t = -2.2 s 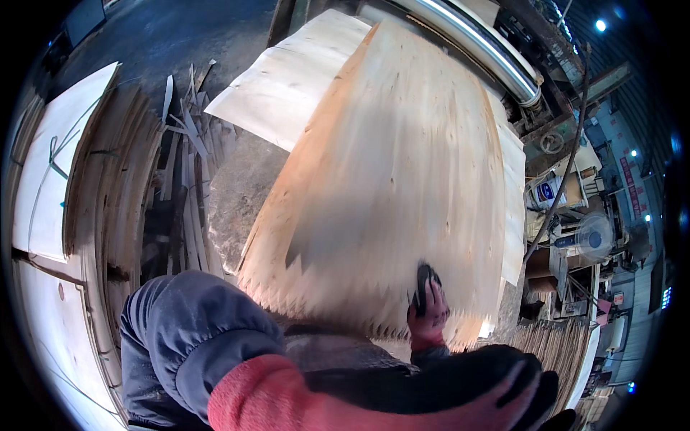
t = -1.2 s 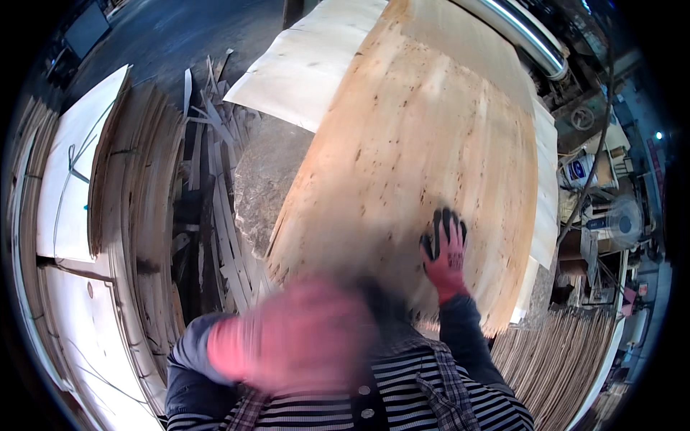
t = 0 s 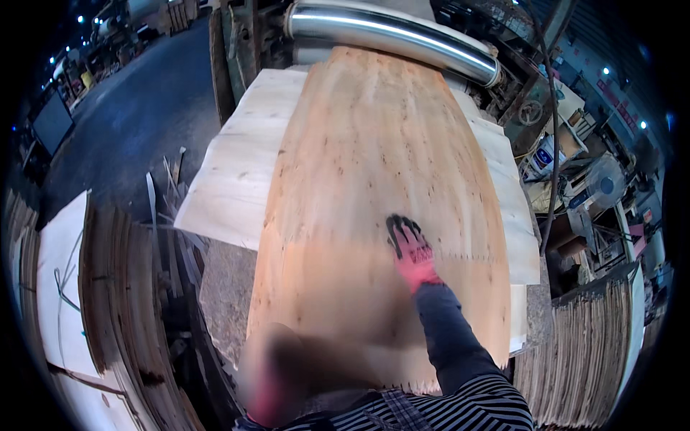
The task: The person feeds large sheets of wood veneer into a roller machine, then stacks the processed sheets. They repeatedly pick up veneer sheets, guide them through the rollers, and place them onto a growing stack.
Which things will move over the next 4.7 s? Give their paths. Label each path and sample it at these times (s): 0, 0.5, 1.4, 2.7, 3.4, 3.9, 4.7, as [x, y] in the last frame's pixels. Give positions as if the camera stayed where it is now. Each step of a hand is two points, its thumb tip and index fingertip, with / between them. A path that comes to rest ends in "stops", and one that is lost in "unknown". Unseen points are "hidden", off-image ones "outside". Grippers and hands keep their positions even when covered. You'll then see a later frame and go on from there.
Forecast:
dark-speckled veneer sheet: [379, 140] [377, 90] hidden hidden hidden hidden hidden
tan veneer sheet with serrated ends: [367, 296] [384, 241] [403, 167] [448, 75] hidden hidden hidden
pale veneer sheet with small knots: hidden hidden [380, 320] [437, 266] [429, 138] [382, 138] hidden
reddish-tan veneer sheet: hidden hidden hidden hidden [377, 263] [387, 276] [432, 170]
left hand: [291, 370]/[287, 353] [291, 359]/[295, 347] [282, 369]/[266, 348] [278, 376]/[279, 357] [287, 359]/[272, 342] [335, 365]/[335, 345] [284, 366]/[265, 340]
right hand: [395, 246]/[396, 225] [375, 344]/[381, 311] [407, 286]/[412, 261] [416, 400]/[425, 379] [400, 233]/[410, 210] [386, 400]/[398, 374] [392, 302]/[401, 278]

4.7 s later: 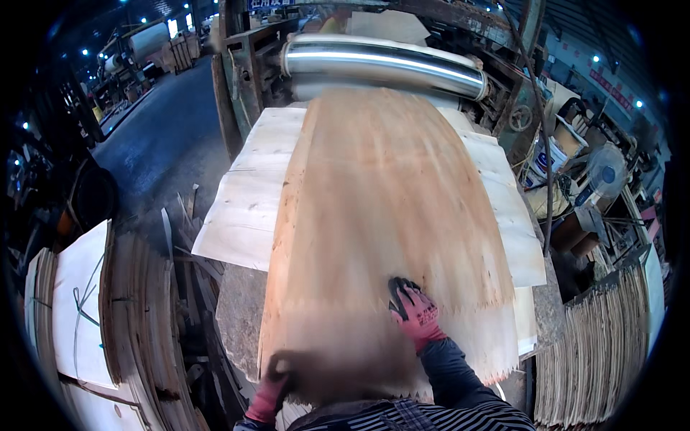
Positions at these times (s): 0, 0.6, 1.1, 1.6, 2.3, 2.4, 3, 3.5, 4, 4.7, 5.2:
reddish-tan veneer sheet: [388, 183] [259, 167] [259, 167] hidden hidden hidden hidden hidden hidden hidden hidden
plain beige veneer sheet: [377, 345] [348, 262] [361, 276] [392, 204] [344, 149] [344, 149] hidden hidden hidden hidden hidden
knotty veneer sheet with orange edges: hidden hidden [263, 317] [263, 317] [340, 268] [334, 273] [311, 313] [331, 288] [372, 162] [348, 144] hidden
red-streaked veneer sheet: hidden hidden hidden hidden hidden hidden hidden hidden [366, 304] [361, 278] [358, 274]
left hand: [294, 378]/[276, 354] [302, 366]/[285, 349] [320, 399]/[320, 370] [264, 347]/[265, 332] [290, 378]/[261, 358] [282, 370]/[263, 352] [257, 328]/[261, 318] [272, 309]/[282, 294] [277, 348]/[265, 325] [283, 346]/[283, 328] [280, 352]/[266, 322]
right hand: [391, 311]/[396, 288] [374, 286]/[378, 261] [415, 398]/[419, 384] [402, 338]/[408, 313] [376, 293]/[384, 268] [389, 340]/[395, 315] [386, 400]/[396, 373] [405, 394]/[412, 376] [401, 249]/[399, 229] [389, 403]/[394, 375] [385, 401]/[386, 378]

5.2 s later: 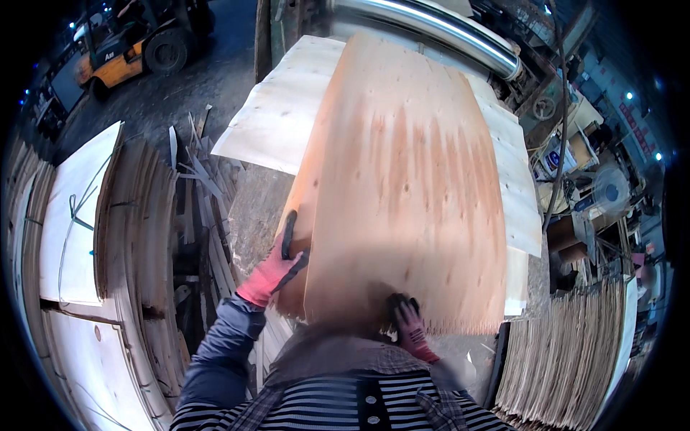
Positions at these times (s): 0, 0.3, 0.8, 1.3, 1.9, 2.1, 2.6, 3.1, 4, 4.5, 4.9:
red-streaked veneer sheet: [408, 172] [424, 162] [425, 89] [426, 45] [426, 45] hidden hidden hidden hidden hidden hidden
pinkish veneer sheet with brown patches: hidden hidden [391, 258] [411, 158] [418, 176] [413, 139] [432, 84] [442, 55] hidden hidden hidden
orange veneer sheet with dark knots: hidden hidden hidden hidden [314, 177] [314, 177] [314, 177] [440, 147] [463, 144] [463, 87] [472, 47]
pink veneer sheet with dark knots: hidden hidden hidden hidden hidden hidden hidden hidden hidden [390, 237] [417, 164]
left hand: [304, 251]/[293, 219] [331, 256]/[326, 225] [293, 239]/[302, 233] [294, 243]/[296, 228] [333, 258]/[336, 230] [294, 275]/[279, 247] [283, 254]/[269, 241] [286, 241]/[285, 228] [296, 223]/[300, 208] [293, 250]/[277, 226] [289, 264]/[267, 244]
right hand: [387, 331]/[393, 305] [384, 323]/[382, 305] [410, 220]/[412, 196] [382, 247]/[388, 218] [431, 347]/[445, 327] [423, 311]/[429, 288] [405, 169]/[414, 152] [384, 315]/[395, 285] [392, 319]/[405, 295] [410, 192]/[416, 176] [389, 210]/[401, 185]

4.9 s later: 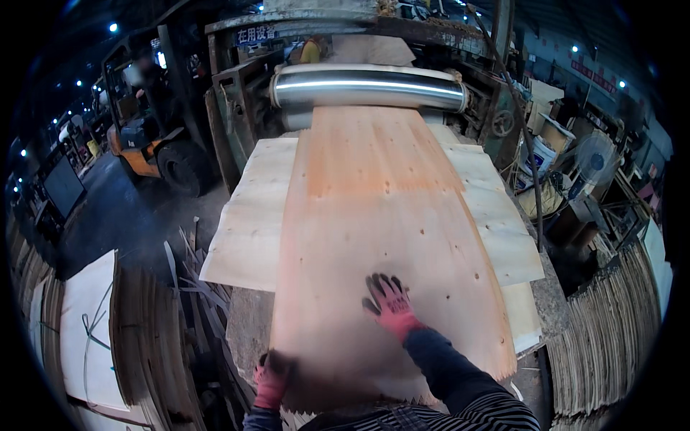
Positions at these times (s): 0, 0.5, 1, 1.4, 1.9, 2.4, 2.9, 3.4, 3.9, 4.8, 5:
pink veneer sheet with dark knots: [383, 253] [386, 276] [383, 255] [388, 254] [414, 304] [502, 372] hidden hidden hidden hidden hidden
left hand: [291, 366]/[269, 352] [299, 375]/[296, 341] [286, 365]/[277, 347] [285, 364]/[273, 346] [282, 351]/[272, 337] [307, 368]/[297, 351] outside unknown
right hand: [368, 304]/[373, 278] [398, 409]/[400, 387] [389, 402]/[391, 383] [389, 400]/[389, 382] outside unknown

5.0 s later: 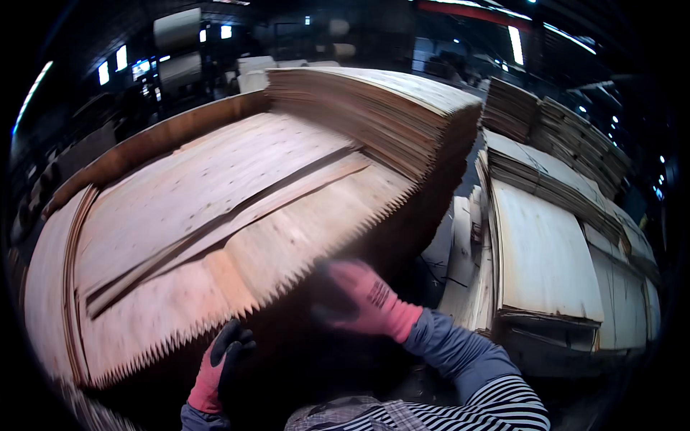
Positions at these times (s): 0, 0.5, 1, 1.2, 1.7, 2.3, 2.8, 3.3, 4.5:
bundle of serrated veneer sheets: [383, 88] [398, 88] [404, 95] [404, 93] [399, 92] [368, 102] [360, 103] [358, 106] [370, 155]
left hand: [236, 344]/[234, 324] [380, 166]/[377, 140] [426, 118]/[437, 96] [433, 115]/[442, 93] [399, 101]/[406, 85] [317, 109]/[329, 113] [319, 109]/[321, 108] [277, 137]/[279, 127] [279, 222]/[296, 228]
right hand: [330, 318]/[329, 269] [445, 131]/[457, 104] [447, 121]/[447, 104] [448, 114]/[451, 99] [420, 107]/[423, 89] [413, 91]/[421, 76] [461, 106]/[466, 112] [477, 124]/[484, 136] [508, 159]/[503, 166]

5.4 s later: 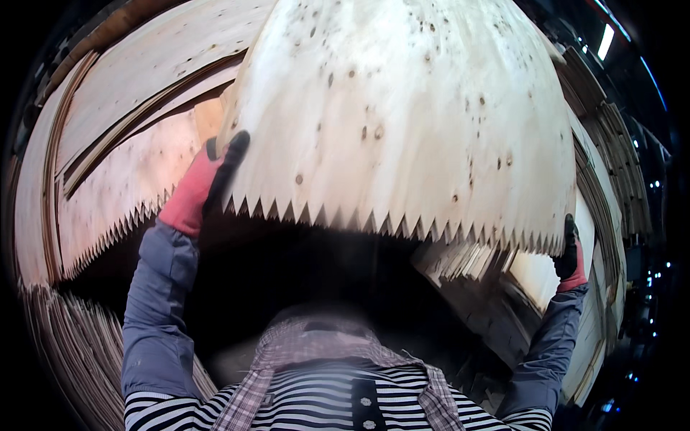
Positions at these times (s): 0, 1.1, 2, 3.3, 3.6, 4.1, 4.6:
bundle of serrated veneer sheets: [404, 81] [402, 110] [331, 126] [539, 384] outside hidden hidden
left hand: [247, 139]/[247, 146] [245, 272]/[246, 269] [190, 280]/[194, 273] [320, 345]/[318, 313] outside/[443, 422] outside outside
right hand: [559, 233]/[561, 217] [514, 245]/[510, 242] [477, 226]/[490, 212] outside outside unknown

